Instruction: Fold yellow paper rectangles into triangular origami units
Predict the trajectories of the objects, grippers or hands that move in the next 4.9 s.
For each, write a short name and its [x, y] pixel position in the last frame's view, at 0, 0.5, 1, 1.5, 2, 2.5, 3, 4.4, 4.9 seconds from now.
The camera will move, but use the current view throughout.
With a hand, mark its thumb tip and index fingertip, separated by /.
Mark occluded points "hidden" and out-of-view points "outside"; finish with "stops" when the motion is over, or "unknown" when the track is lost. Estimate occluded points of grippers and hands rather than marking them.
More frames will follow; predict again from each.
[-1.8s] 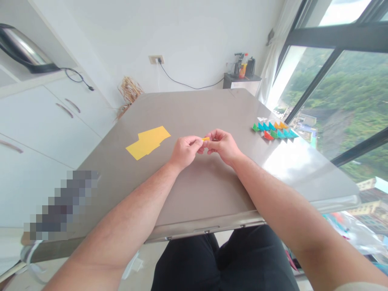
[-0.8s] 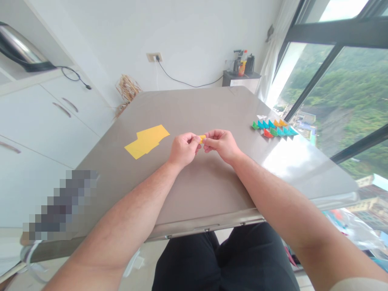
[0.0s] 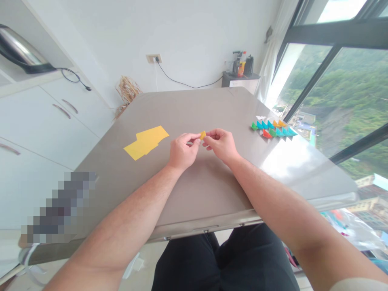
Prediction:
left hand: [200, 139]/[201, 136] [203, 138]/[199, 139] [203, 143]/[202, 150] [199, 141]/[202, 147] [199, 141]/[202, 146] [202, 140]/[202, 144] stops
right hand: [202, 139]/[204, 139] [203, 139]/[205, 141] [205, 142]/[205, 144] [205, 141]/[202, 146] [206, 140]/[201, 147] [204, 140]/[203, 141] [203, 140]/[201, 143] [198, 141]/[203, 141] [200, 141]/[198, 140]

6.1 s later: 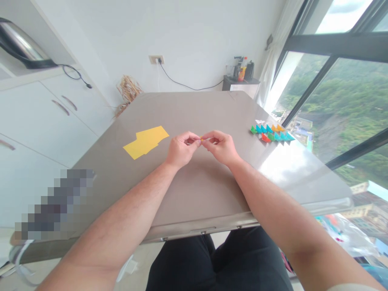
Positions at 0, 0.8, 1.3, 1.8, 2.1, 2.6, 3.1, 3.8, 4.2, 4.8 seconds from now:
left hand: [203, 141]/[200, 141] [197, 139]/[197, 139] [196, 139]/[197, 139] [198, 142]/[201, 139] [202, 142]/[198, 142] [200, 143]/[196, 144] [201, 142]/[198, 140] [201, 143]/[199, 142] [196, 140]/[193, 137] [201, 140]/[199, 138]

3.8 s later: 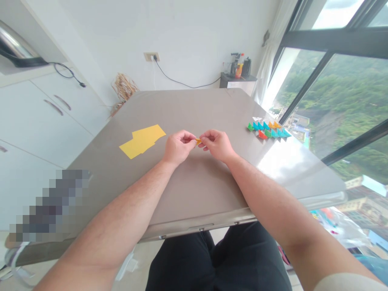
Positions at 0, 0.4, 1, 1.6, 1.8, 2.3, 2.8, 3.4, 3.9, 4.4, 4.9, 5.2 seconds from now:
small folded yellow origami piece: [198, 141] [194, 138] [198, 137] [199, 139] [199, 140] [198, 141] [198, 139] [198, 139] [197, 138] [200, 135] stops

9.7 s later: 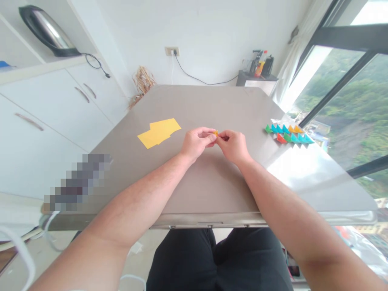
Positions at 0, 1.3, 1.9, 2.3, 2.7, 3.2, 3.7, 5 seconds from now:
small folded yellow origami piece: [216, 134] [212, 132] [212, 133] [214, 135] [216, 137] [218, 138] [217, 135] [210, 129]
left hand: [218, 135]/[216, 132] [213, 131]/[211, 130] [211, 130]/[209, 131] [216, 131]/[214, 132] [213, 129]/[210, 131] [213, 128]/[208, 131] [217, 128]/[209, 131] [213, 130]/[210, 130]
right hand: [214, 137]/[217, 142] [213, 138]/[209, 136] [208, 134]/[212, 139] [214, 136]/[218, 137] [217, 134]/[223, 141] [222, 137]/[225, 143] [215, 137]/[223, 140] [209, 134]/[218, 139]

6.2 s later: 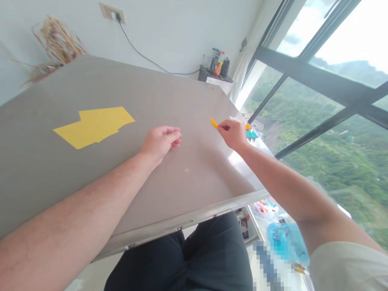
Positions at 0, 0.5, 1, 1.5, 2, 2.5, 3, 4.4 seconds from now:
small folded yellow origami piece: [215, 124] [232, 133] stops
left hand: [182, 134]/[180, 132] [183, 138]/[182, 137] [183, 139]/[181, 138] [183, 139]/[182, 138] [183, 140]/[182, 140] [184, 146]/[183, 150] [170, 139]/[174, 144] [133, 115]/[124, 112]
right hand: [220, 129]/[218, 130] [237, 137]/[234, 139] [236, 138]/[234, 140] [236, 138]/[234, 139] [221, 142]/[220, 145] [200, 148]/[203, 154] [177, 140]/[178, 145] unknown

